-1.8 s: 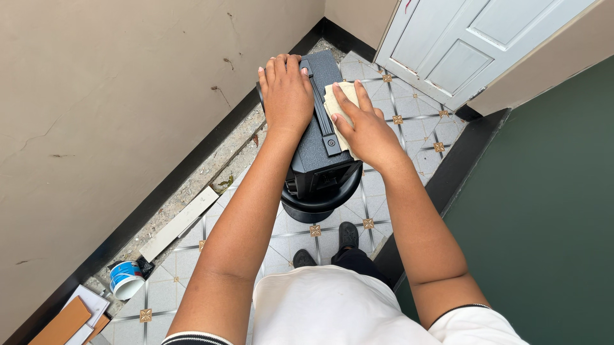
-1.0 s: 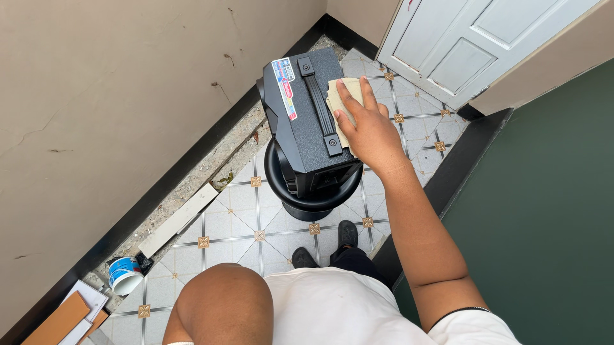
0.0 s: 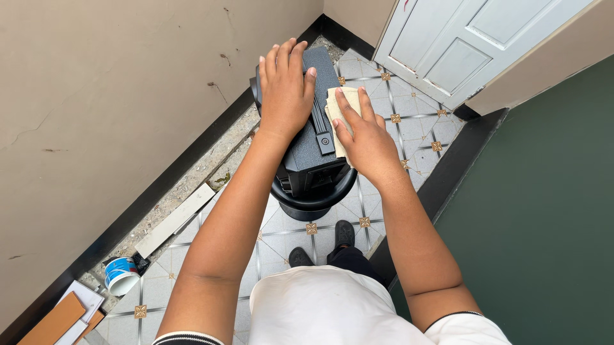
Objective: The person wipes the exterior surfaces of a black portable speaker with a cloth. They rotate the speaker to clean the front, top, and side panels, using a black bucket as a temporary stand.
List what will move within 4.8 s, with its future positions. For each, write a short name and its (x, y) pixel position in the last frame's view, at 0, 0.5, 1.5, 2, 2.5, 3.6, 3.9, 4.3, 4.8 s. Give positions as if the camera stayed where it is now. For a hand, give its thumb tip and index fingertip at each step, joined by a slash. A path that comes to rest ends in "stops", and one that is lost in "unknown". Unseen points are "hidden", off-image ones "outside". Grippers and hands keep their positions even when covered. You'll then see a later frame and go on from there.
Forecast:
folded beige cloth: (343, 121) (353, 149) (315, 68) (330, 129) (307, 88) (316, 98) (321, 113) (335, 147) (326, 185)
left hand: (314, 68)/(303, 41) (311, 80)/(292, 56) (300, 82)/(284, 58) (302, 91)/(283, 61) (297, 96)/(282, 64) (298, 98)/(281, 66) (295, 99)/(279, 67) stops
right hand: (334, 123)/(336, 92) (349, 144)/(351, 113) (309, 48)/(305, 37) (315, 146)/(330, 93) (314, 63)/(307, 63) (318, 77)/(304, 74) (318, 111)/(311, 86) (337, 158)/(333, 126) (333, 182)/(326, 168)

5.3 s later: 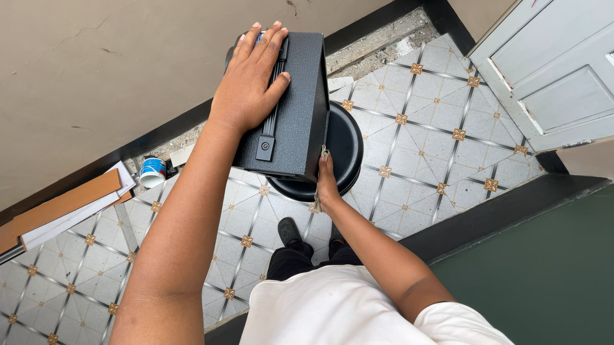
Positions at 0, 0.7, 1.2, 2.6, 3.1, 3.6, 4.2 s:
black portable speaker: (279, 105) (274, 109) (273, 108) (274, 108) (270, 104) (282, 102) (293, 97)
folded beige cloth: (321, 172) (327, 128) (323, 92) (316, 147) (331, 161) (323, 176) (314, 157)
left hand: (286, 79)/(283, 29) (285, 82)/(279, 32) (283, 79)/(277, 29) (281, 76)/(276, 30) (276, 73)/(265, 28) (285, 64)/(270, 20) (293, 55)/(270, 10)
right hand: (324, 157)/(326, 150) (336, 105)/(318, 106) (335, 62)/(311, 63) (312, 135)/(320, 107) (329, 159)/(338, 149) (346, 165)/(333, 152) (303, 168)/(362, 155)

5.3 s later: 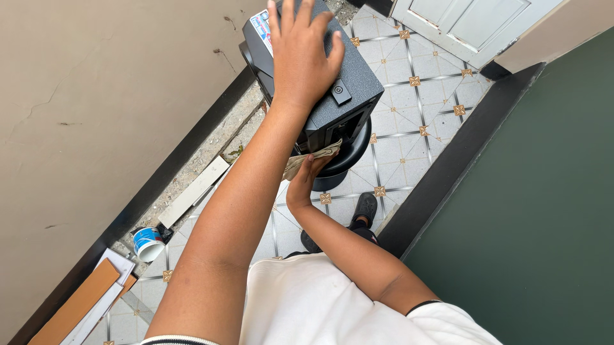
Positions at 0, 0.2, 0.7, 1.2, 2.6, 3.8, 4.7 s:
black portable speaker: (313, 72) (314, 69) (313, 72) (307, 77) (297, 77) (294, 83) (292, 84)
folded beige cloth: (310, 159) (309, 163) (319, 163) (343, 147) (306, 162) (353, 137) (361, 87)
left hand: (335, 36)/(328, 16) (381, 79)/(381, 47) (374, 113)/(376, 74) (374, 87)/(375, 75) (341, 58)/(351, 46) (342, 57)/(347, 53) (332, 58)/(341, 14)
right hand: (312, 157)/(335, 151) (323, 155)/(334, 154) (335, 153)/(339, 153) (359, 135)/(358, 125) (303, 162)/(333, 148) (362, 116)/(344, 111) (355, 95)/(353, 67)

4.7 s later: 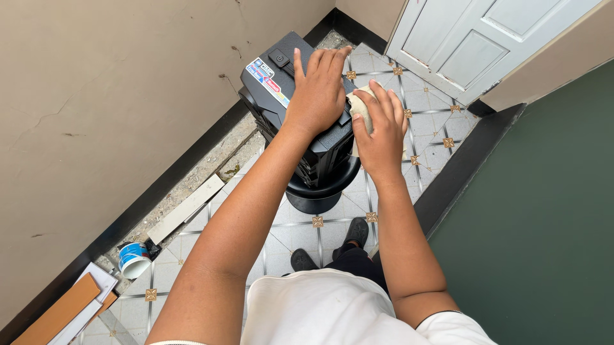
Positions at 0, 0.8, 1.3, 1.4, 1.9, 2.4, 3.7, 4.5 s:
black portable speaker: (299, 105) (298, 107) (290, 107) (289, 109) (282, 119) (283, 118) (292, 118) (301, 128)
folded beige cloth: (361, 111) (368, 107) (353, 124) (352, 124) (334, 119) (316, 108) (328, 106) (342, 144)
left hand: (336, 85)/(346, 49) (334, 82)/(341, 37) (304, 85)/(300, 44) (289, 85)/(268, 56) (280, 94)/(253, 74) (279, 95)/(256, 73) (310, 106)/(263, 82) (308, 118)/(254, 95)
right hand: (355, 118)/(354, 94) (348, 73)/(355, 94) (353, 109)/(350, 90) (350, 115)/(349, 91) (328, 116)/(320, 90) (310, 107)/(303, 82) (321, 95)/(320, 74) (344, 139)/(333, 126)

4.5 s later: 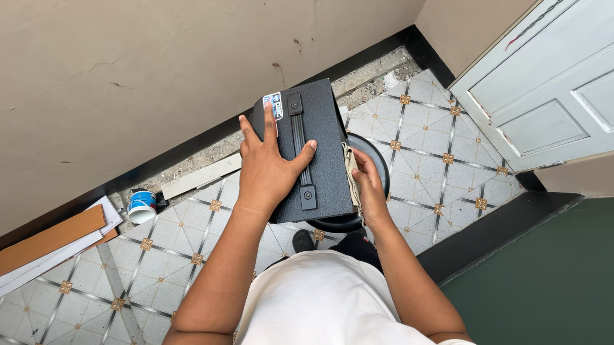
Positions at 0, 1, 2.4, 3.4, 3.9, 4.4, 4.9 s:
black portable speaker: (307, 153) (309, 160) (301, 164) (304, 160) (301, 162) stops
folded beige cloth: (351, 173) (330, 149) (330, 151) (323, 156) (328, 161) (334, 167) (322, 156)
left hand: (317, 146)/(267, 104) (291, 153)/(249, 123) (281, 145)/(234, 131) (285, 141)/(238, 127) (284, 141)/(236, 128) (279, 143)/(234, 129) (279, 144)/(233, 131)
right hand: (354, 170)/(349, 151) (336, 151)/(319, 123) (332, 153)/(322, 125) (326, 153)/(318, 127) (330, 152)/(327, 135) (335, 168)/(326, 141) (323, 153)/(317, 127)

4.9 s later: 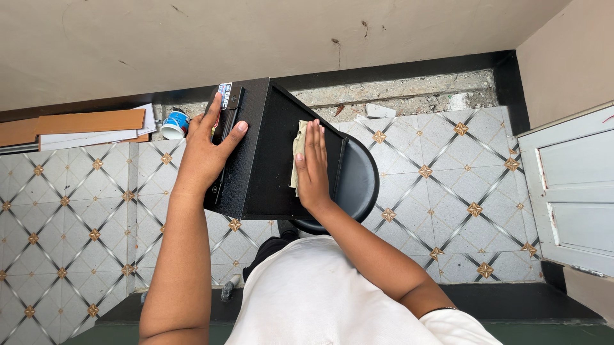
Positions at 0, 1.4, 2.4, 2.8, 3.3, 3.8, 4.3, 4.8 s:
folded beige cloth: (300, 156) (318, 155) (293, 151) (306, 174) (276, 164) (315, 168) (301, 178) (290, 161)
left hand: (247, 126)/(218, 96) (246, 129)/(219, 102) (241, 130)/(215, 101) (240, 132)/(212, 103) (237, 134)/(211, 103) (236, 134)/(211, 107) stops
right hand: (301, 153)/(311, 125) (319, 150)/(331, 130) (290, 150)/(302, 119) (301, 176)/(309, 145) (272, 175)/(278, 137) (312, 170)/(320, 141) (298, 184)/(304, 151) (288, 164)/(296, 132)

